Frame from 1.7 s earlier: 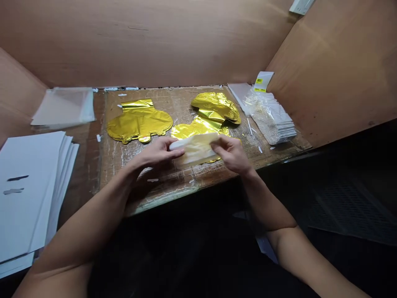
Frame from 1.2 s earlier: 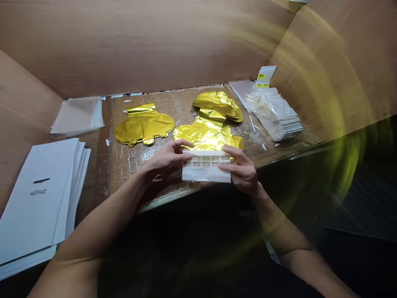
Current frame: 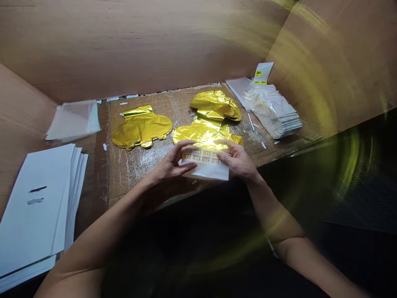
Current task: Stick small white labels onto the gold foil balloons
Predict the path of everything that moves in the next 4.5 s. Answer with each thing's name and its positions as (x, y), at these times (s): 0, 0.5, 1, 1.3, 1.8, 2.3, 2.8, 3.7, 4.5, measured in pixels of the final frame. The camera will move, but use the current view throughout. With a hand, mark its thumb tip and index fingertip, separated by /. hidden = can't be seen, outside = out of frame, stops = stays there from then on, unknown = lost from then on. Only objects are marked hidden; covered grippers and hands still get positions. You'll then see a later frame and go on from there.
white label sheet: (205, 163) (199, 152) (201, 171) (199, 167) (199, 168) (194, 178) (192, 183) (193, 164) (189, 179)
left hand: (197, 167)/(198, 146) (193, 152)/(189, 144) (193, 150)/(188, 152) (194, 151)/(190, 155) (193, 150)/(188, 161) (194, 155)/(190, 159) (194, 161)/(194, 164) (185, 145)/(177, 154) (189, 153)/(180, 162)
right hand: (215, 152)/(212, 143) (211, 154)/(209, 146) (206, 158)/(207, 154) (203, 165)/(207, 168) (203, 158)/(200, 159) (205, 144)/(206, 148) (200, 146)/(205, 147) (201, 131)/(202, 134) (199, 148)/(201, 153)

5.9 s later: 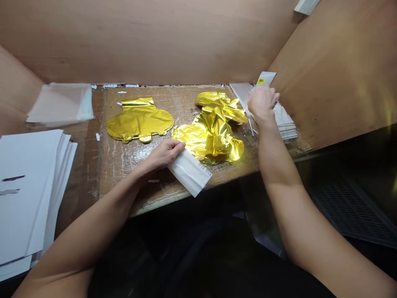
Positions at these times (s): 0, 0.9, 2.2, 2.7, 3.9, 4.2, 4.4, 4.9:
white label sheet: (189, 171) (196, 170) (191, 191) (194, 166) (195, 179) (192, 182) (194, 188) (190, 165)
gold foil balloon: (209, 140) (209, 140) (202, 137) (219, 110) (219, 110) (219, 110) (219, 110) hidden
gold foil balloon: hidden hidden hidden (202, 138) (202, 138) (203, 137) (204, 132) (220, 109)
left hand: (188, 145)/(175, 153) (192, 158)/(189, 159) (189, 172)/(194, 174) (187, 150)/(190, 147) (186, 165)/(185, 168) (189, 163)/(188, 166) (188, 170)/(185, 174) (184, 148)/(181, 152)
right hand: (249, 91)/(253, 96) (192, 152)/(193, 159) (205, 142)/(209, 146) (205, 149)/(205, 153) (201, 146)/(204, 147) (201, 147)/(206, 151) (204, 141)/(210, 146) (218, 132)/(219, 135)

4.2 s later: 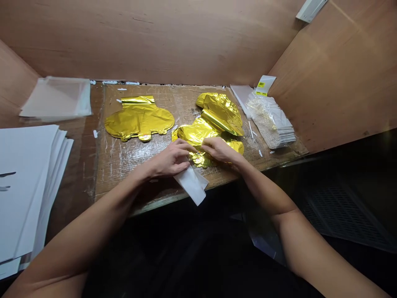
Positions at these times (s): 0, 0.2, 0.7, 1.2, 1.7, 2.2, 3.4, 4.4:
white label sheet: (192, 182) (193, 188) (190, 166) (190, 161) (188, 160) (186, 183) (191, 165) (217, 208)
gold foil balloon: (204, 137) (206, 133) (221, 110) (221, 110) (221, 110) (221, 110) hidden hidden
gold foil balloon: hidden hidden (211, 141) (211, 141) (211, 141) (211, 141) (220, 111) (218, 111)
left hand: (189, 163)/(188, 167) (188, 170)/(185, 174) (185, 148)/(181, 151) (185, 143)/(182, 145) (188, 144)/(181, 146) (189, 162)/(186, 163) (191, 149)/(185, 142) (206, 191)/(202, 202)
right hand: (201, 148)/(206, 152) (204, 142)/(211, 147) (219, 133)/(220, 136) (206, 162)/(206, 162) (207, 163)/(202, 163) (200, 149)/(202, 153) (229, 104)/(231, 107) (211, 186)/(209, 191)

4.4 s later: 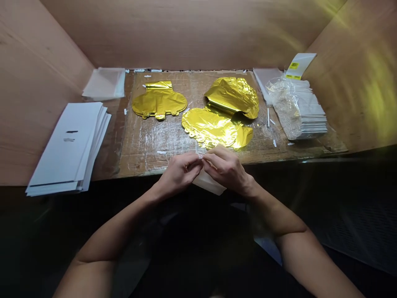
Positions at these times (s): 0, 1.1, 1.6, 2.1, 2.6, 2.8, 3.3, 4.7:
white label sheet: (208, 180) (206, 178) (204, 180) (203, 180) (178, 158) (185, 156) (205, 171) (212, 178)
gold foil balloon: (216, 130) (216, 130) (216, 130) (216, 130) (216, 130) (216, 130) (219, 129) (231, 95)
left hand: (200, 164)/(195, 172) (196, 169)/(197, 171) (196, 171)/(194, 176) (195, 172)/(192, 177) (181, 138)/(177, 138) (188, 139)/(183, 140) (191, 163)/(192, 166) (215, 181)/(218, 176)
right hand: (204, 160)/(203, 165) (204, 144)/(208, 150) (206, 131)/(206, 133) (205, 137)/(203, 136) (201, 137)/(201, 129) (206, 139)/(208, 134) (220, 138)/(228, 142) (216, 174)/(214, 172)

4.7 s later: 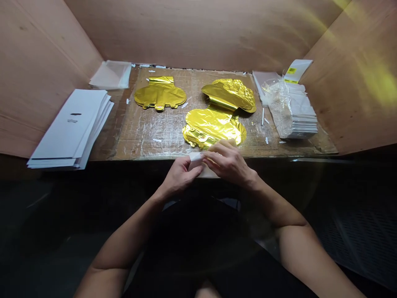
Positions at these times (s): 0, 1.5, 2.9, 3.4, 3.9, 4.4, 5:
white label sheet: (202, 165) (206, 179) (193, 171) (195, 169) (197, 160) (202, 162) (200, 178)
gold foil balloon: (214, 127) (214, 127) (214, 127) (210, 119) (228, 92) stops
left hand: (204, 167)/(208, 164) (195, 177)/(207, 154) (199, 159)/(201, 162) (197, 161)/(200, 163) (193, 146)/(195, 145) (201, 156)/(198, 159) (199, 169)/(209, 154)
right hand: (206, 160)/(203, 159) (208, 147)/(211, 151) (208, 126)/(215, 126) (209, 121)/(215, 126) (210, 129)/(214, 124) (205, 153)/(205, 157) (206, 149)/(205, 151)

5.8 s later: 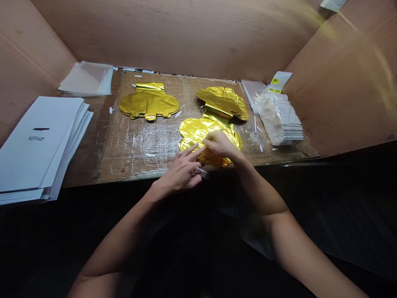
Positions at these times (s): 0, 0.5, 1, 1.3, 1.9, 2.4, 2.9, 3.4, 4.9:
white label sheet: (202, 173) (201, 175) (202, 175) (201, 176) (198, 179) (199, 176) (202, 175) (203, 180) (163, 182)
gold foil balloon: (210, 135) (206, 134) (206, 132) (218, 121) (225, 103) stops
left hand: (198, 175)/(200, 177) (198, 174)/(200, 173) (197, 174)/(197, 174) (197, 174)/(197, 175) (191, 169)/(179, 174) (196, 182)/(186, 186) (194, 185)/(186, 183) (196, 186)/(188, 186) (200, 178)/(200, 179)
right hand: (205, 143)/(206, 148) (204, 139)/(211, 140) (207, 138)/(216, 143) (221, 114)/(231, 118) (203, 173)/(206, 168) (206, 169)/(209, 169) (213, 160)/(213, 164) (210, 167)/(214, 173) (204, 142)/(208, 148)

